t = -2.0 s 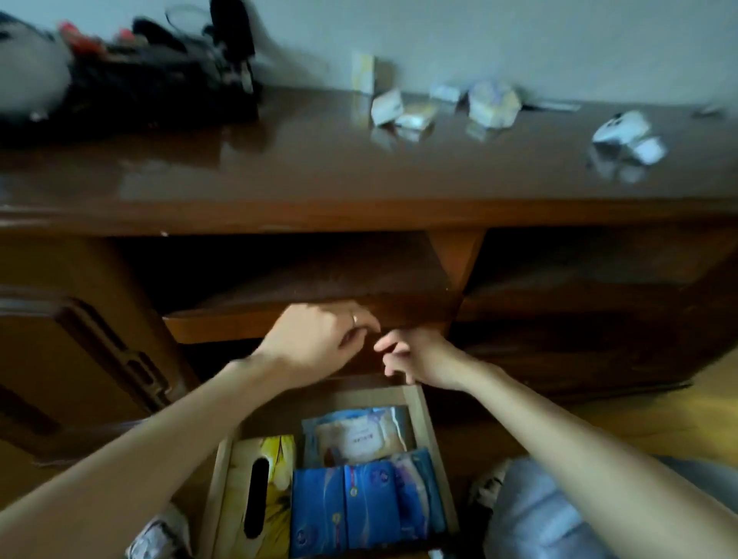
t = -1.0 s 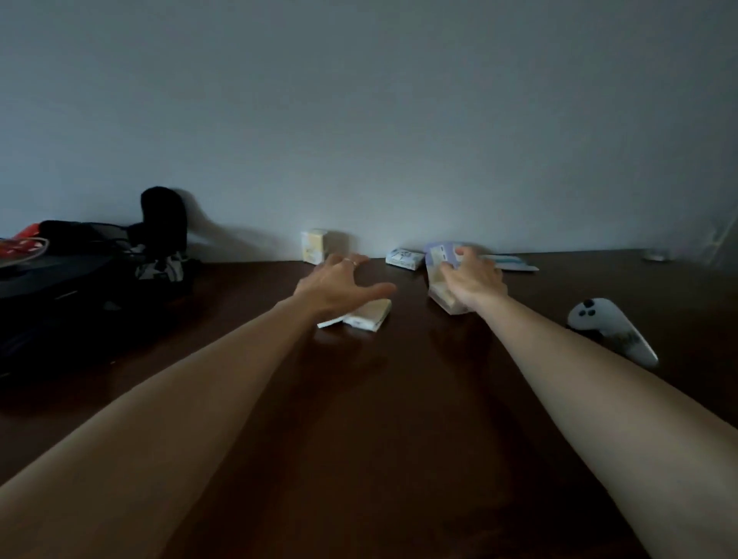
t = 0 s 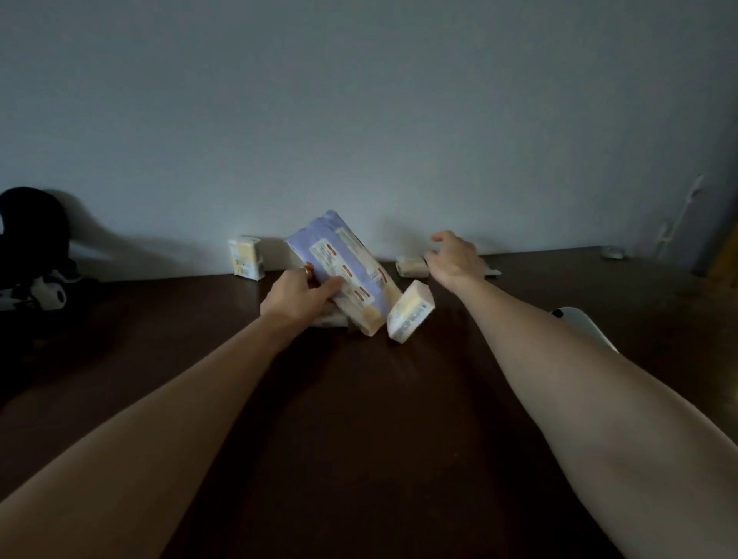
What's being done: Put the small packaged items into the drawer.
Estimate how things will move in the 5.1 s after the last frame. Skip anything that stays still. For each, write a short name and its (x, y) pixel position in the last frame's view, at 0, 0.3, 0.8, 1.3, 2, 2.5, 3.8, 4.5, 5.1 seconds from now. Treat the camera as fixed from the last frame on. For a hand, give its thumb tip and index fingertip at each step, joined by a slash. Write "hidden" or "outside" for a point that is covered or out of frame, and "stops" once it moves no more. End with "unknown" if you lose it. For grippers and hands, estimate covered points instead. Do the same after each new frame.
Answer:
purple and cream wipes pack: (344, 271) (341, 273) (290, 283) outside outside outside outside outside hidden
teal and white wipes pack: (491, 272) (465, 266) (439, 319) (261, 386) hidden outside outside outside outside
left hand: (340, 280)/(330, 289) (335, 276)/(321, 283) (282, 291)/(277, 296) outside/(32, 492) outside outside outside outside outside
right hand: (428, 251)/(433, 240) (428, 270)/(446, 273) (446, 325)/(457, 316) (344, 278)/(360, 291) unknown

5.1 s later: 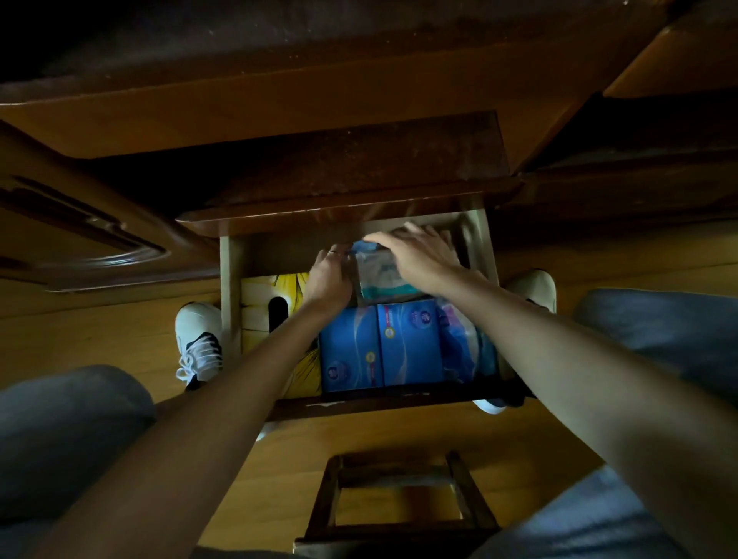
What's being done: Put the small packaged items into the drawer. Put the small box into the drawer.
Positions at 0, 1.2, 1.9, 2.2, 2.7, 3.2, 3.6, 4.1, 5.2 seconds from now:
teal and white wipes pack: (386, 274) (394, 270) (409, 260) stops
red and white tissue packet: hidden hidden hidden hidden hidden outside hidden (361, 274) (296, 346)
pale yellow tissue packet: outside outside outside outside outside outside hidden (458, 176) (306, 326)
white and orange tissue packet: hidden hidden hidden hidden hidden hidden hidden (498, 188) (331, 324)
left hand: (342, 267)/(346, 246) (381, 277)/(365, 246) unknown
right hand: (399, 256)/(369, 232) (401, 287)/(405, 229) unknown

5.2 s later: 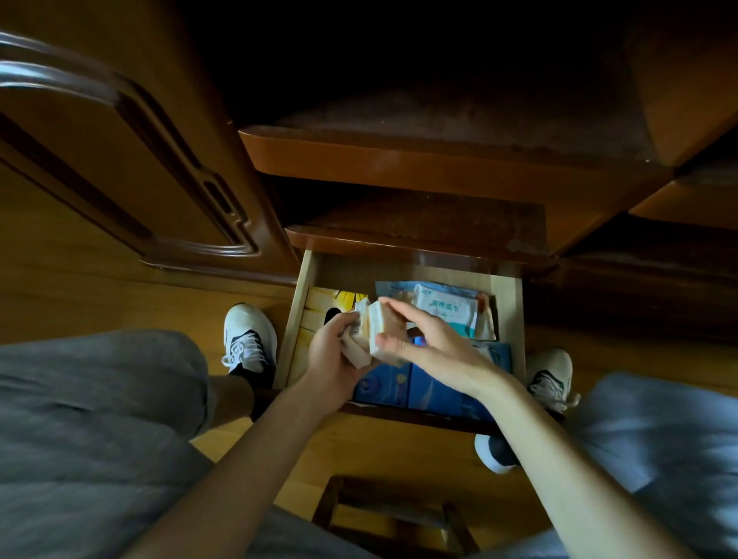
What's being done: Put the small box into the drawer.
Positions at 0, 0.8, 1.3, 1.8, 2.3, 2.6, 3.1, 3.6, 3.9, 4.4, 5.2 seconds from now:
red and white tissue packet: (354, 346) (378, 337) (381, 319) (384, 300) (367, 298) (358, 293) (365, 267) hidden hidden hidden hidden
pale yellow tissue packet: (374, 327) (392, 330) (374, 318) (381, 319) (365, 316) (355, 310) (362, 275) hidden hidden hidden hidden
white and orange tissue packet: (390, 332) (406, 336) (382, 302) (376, 338) (359, 334) (346, 325) (351, 278) (329, 274) stops
left hand: (361, 317)/(372, 316) (397, 318)/(385, 315) (379, 320)/(377, 291) (378, 277)/(388, 299) (353, 287)/(364, 304) (348, 286)/(357, 302) (302, 263)/(297, 268) (301, 285)/(302, 281) (302, 286)/(305, 286) (303, 287)/(305, 290) (301, 286)/(301, 285)
right hand: (374, 337)/(379, 294) (390, 363)/(393, 283) (391, 315)/(391, 284) (381, 343)/(391, 284) (360, 330)/(384, 279) (345, 326)/(371, 272) (359, 270)/(379, 273) (334, 274)/(353, 274) (327, 278)/(350, 276) (361, 263)/(369, 272) (325, 262)/(339, 264)

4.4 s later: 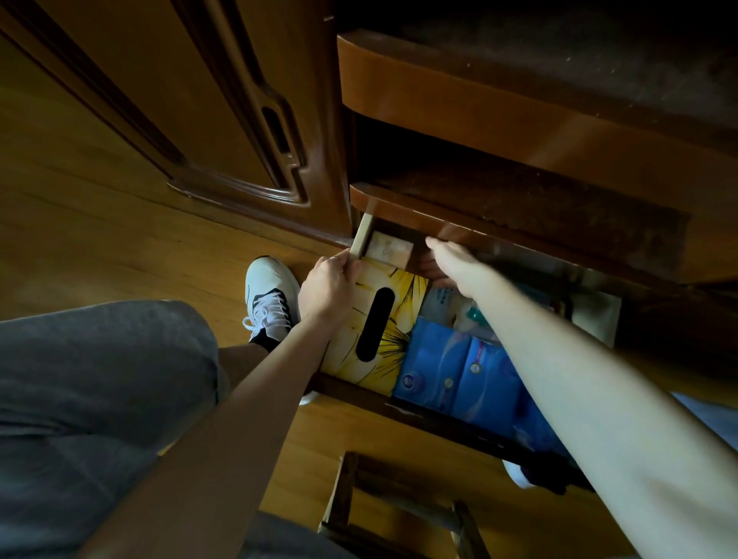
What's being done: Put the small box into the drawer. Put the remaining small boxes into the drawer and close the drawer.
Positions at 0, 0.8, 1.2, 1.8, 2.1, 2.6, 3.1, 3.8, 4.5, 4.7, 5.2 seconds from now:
left hand: (355, 259)/(356, 261) (353, 258)/(352, 253) (355, 258)/(352, 256) (355, 257)/(355, 253) (353, 258)/(356, 258) (354, 259)/(356, 258) (366, 252)/(354, 235) unknown
right hand: (425, 239)/(429, 249) (384, 231)/(395, 232) (393, 239)/(398, 236) (385, 254)/(407, 232) (390, 235)/(401, 237) (378, 252)/(388, 270) (404, 270)/(423, 297) unknown

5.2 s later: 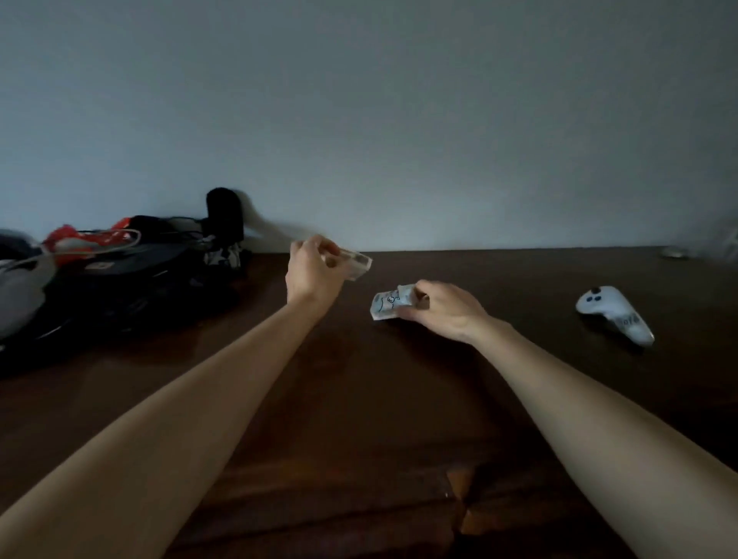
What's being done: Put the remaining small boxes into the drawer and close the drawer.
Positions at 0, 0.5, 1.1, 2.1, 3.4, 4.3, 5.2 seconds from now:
yellow and white tissue packet: (349, 264) (345, 293) (383, 334) outside outside outside outside
blue and white tissue packet: (392, 303) (369, 356) (381, 359) outside hidden hidden hidden
left hand: (344, 261)/(338, 252) (340, 301)/(318, 296) (378, 339)/(385, 320) outside outside outside outside
right hand: (394, 309)/(412, 302) (359, 368)/(406, 346) (362, 380)/(389, 308) outside outside outside outside

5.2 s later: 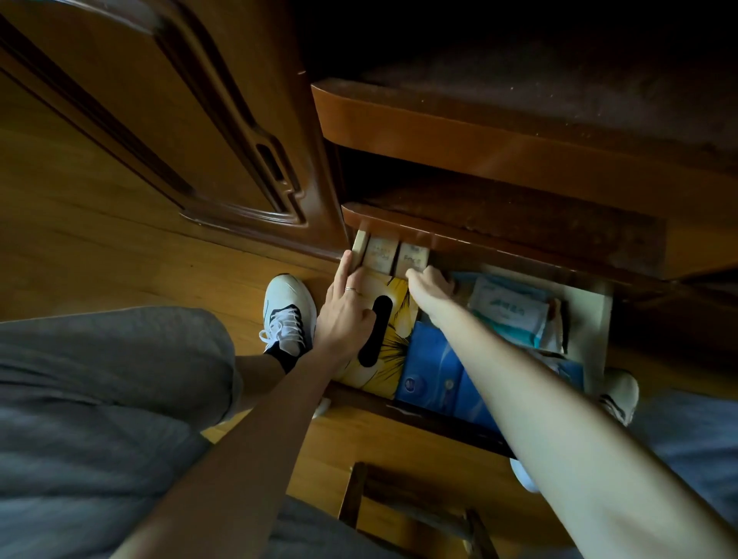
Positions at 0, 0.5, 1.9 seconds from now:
wooden drawer: (459, 346) (459, 346) (469, 295)
left hand: (364, 311)/(365, 265) (360, 318)/(360, 269) (402, 317)/(423, 257)
right hand: (412, 275)/(417, 282) (413, 275)/(415, 291) (520, 357)/(538, 294)

